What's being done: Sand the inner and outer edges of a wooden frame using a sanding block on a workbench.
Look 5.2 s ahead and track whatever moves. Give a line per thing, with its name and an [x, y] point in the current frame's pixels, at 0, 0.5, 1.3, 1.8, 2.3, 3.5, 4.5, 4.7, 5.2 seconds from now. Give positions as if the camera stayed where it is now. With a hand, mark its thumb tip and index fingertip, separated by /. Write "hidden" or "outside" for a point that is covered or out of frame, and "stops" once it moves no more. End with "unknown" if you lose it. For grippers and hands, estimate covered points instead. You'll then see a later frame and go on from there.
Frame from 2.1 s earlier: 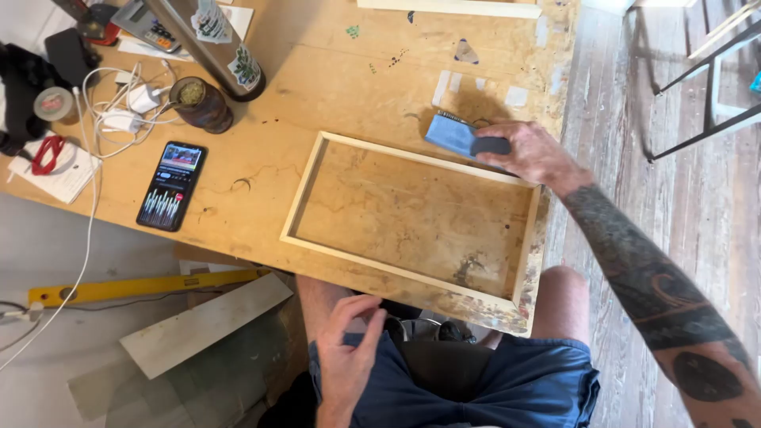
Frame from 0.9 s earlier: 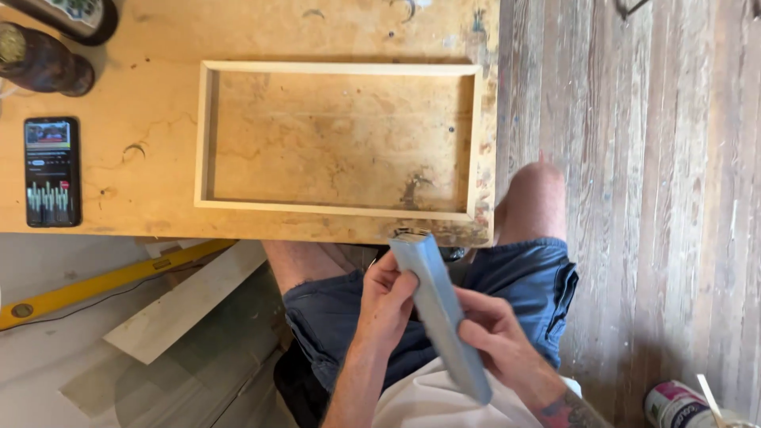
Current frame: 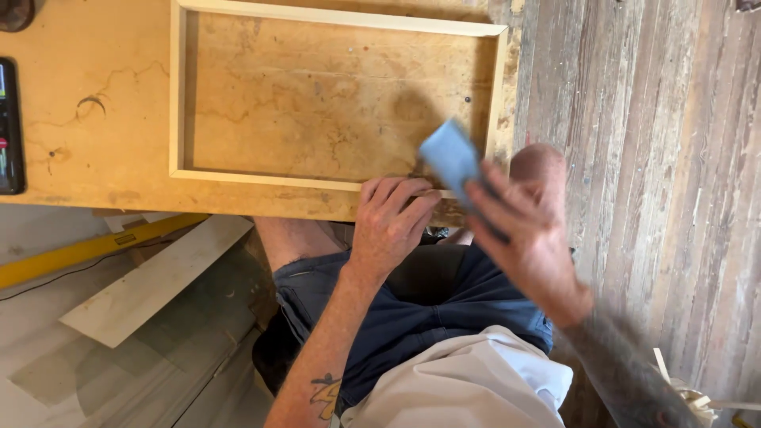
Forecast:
blue sanding block: [467, 182] [494, 165] [502, 167] [499, 185] [468, 194] [476, 197] [516, 172] [477, 197] [479, 165]
right hand: [469, 217]/[469, 185] [492, 201]/[494, 169] [496, 204]/[503, 175] [501, 225]/[504, 190] [466, 231]/[467, 204] [476, 240]/[477, 205] [515, 217]/[520, 177] [477, 239]/[479, 206] [474, 207]/[479, 170]

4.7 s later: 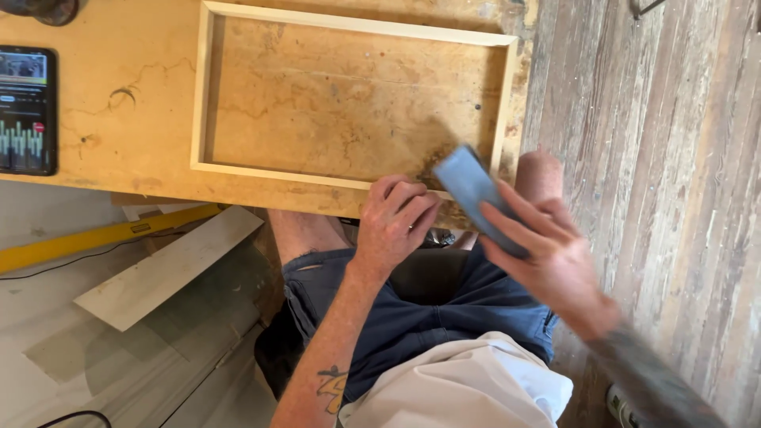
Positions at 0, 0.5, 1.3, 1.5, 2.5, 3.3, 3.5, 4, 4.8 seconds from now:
blue sanding block: [484, 201] [488, 170] [502, 191] [482, 203] [514, 171] [515, 182] [473, 191] [491, 161] [504, 158]
right hand: [483, 242]/[486, 209] [481, 210]/[487, 174] [498, 222]/[502, 191] [482, 240]/[484, 210] [510, 204]/[516, 172] [498, 224]/[505, 188] [469, 224]/[471, 199] [484, 201]/[493, 168] [496, 193]/[504, 165]

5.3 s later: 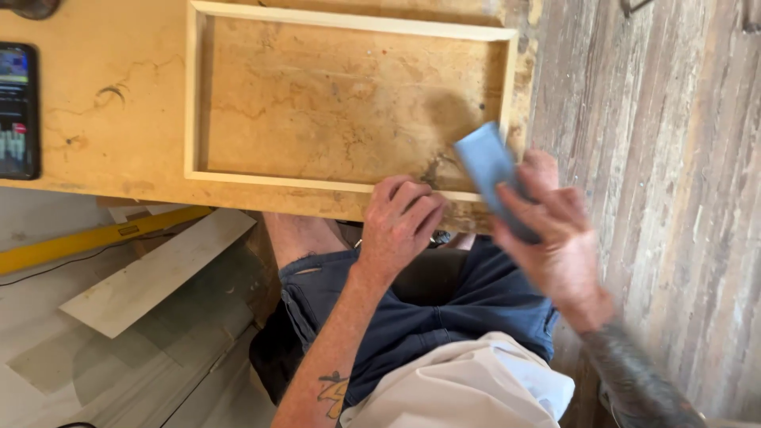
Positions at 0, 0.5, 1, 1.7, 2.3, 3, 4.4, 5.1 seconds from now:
blue sanding block: [499, 184] [481, 187] [502, 148] [483, 194] [504, 198] [510, 171] [501, 165] [506, 170]
right hand: [494, 219]/[503, 190] [476, 216]/[479, 195] [492, 183]/[501, 154] [482, 225]/[483, 200] [512, 239]/[506, 204] [515, 217]/[515, 179] [500, 203]/[504, 171] [499, 203]/[504, 178]

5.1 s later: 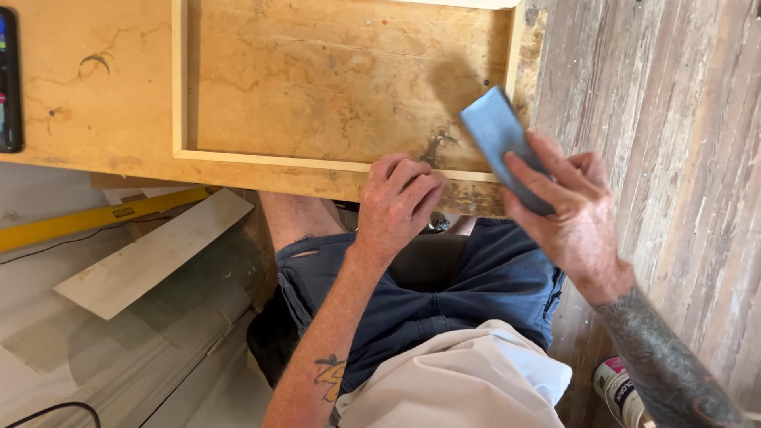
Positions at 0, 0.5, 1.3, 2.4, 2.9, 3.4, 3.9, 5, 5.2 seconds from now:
blue sanding block: [509, 151] [505, 164] [502, 153] [512, 150] [505, 147] [510, 141] [518, 153] [468, 124] [486, 108]
right hand: [501, 186]/[507, 159] [500, 199]/[506, 171] [501, 184]/[501, 161] [505, 181]/[512, 158] [499, 185]/[506, 155] [502, 181]/[513, 150] [517, 195]/[522, 160] [460, 161]/[468, 130] [479, 148]/[490, 120]

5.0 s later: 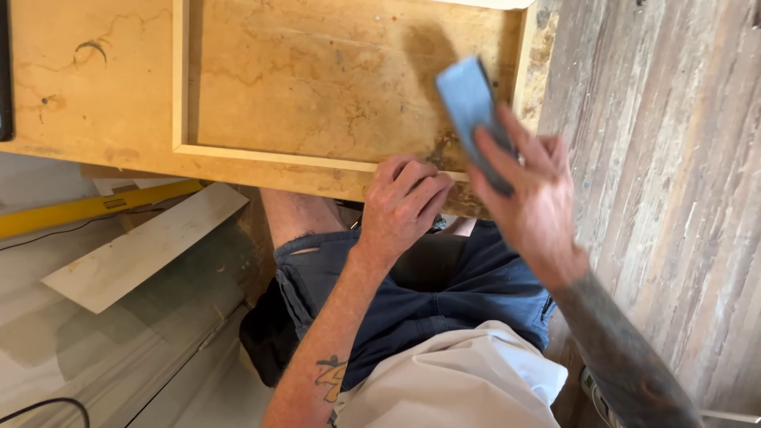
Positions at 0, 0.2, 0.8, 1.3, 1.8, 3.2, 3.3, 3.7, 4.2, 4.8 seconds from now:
blue sanding block: [478, 126] [496, 110] [523, 126] [515, 172] [491, 167] [492, 175] [530, 175] [511, 137] [515, 169] [511, 179]
right hand: [468, 163]/[478, 131] [488, 150]/[500, 122] [510, 165]/[524, 135] [515, 208]/[518, 179] [499, 200]/[498, 169] [552, 177]/[567, 178] [520, 211]/[524, 178] [516, 185]/[517, 157] [508, 204]/[514, 172] [505, 206]/[508, 176]

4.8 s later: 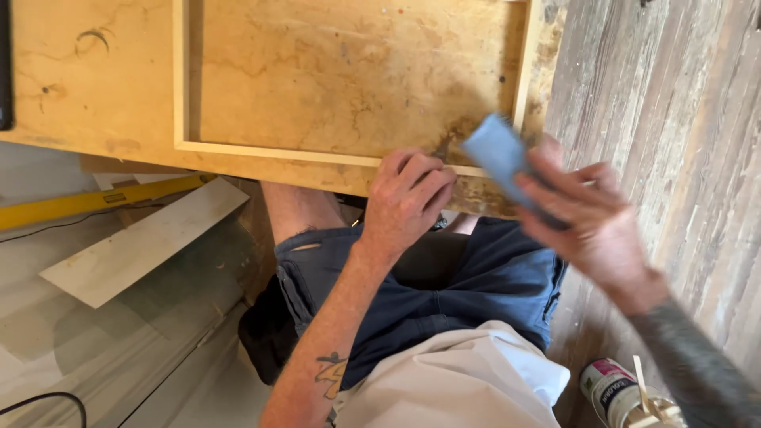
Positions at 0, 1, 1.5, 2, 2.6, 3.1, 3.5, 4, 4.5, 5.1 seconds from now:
blue sanding block: [517, 172] [515, 137] [541, 156] [511, 170] [510, 166] [508, 138] [497, 160] [504, 116] [514, 149] [518, 165]
right hand: [511, 200]/[514, 169] [523, 184]/[525, 151] [541, 202]/[542, 165] [519, 204]/[518, 171] [518, 201]/[518, 166] [512, 181]/[518, 150] [498, 194]/[503, 158] [502, 159]/[510, 128] [507, 182]/[512, 148] [517, 198]/[518, 164]

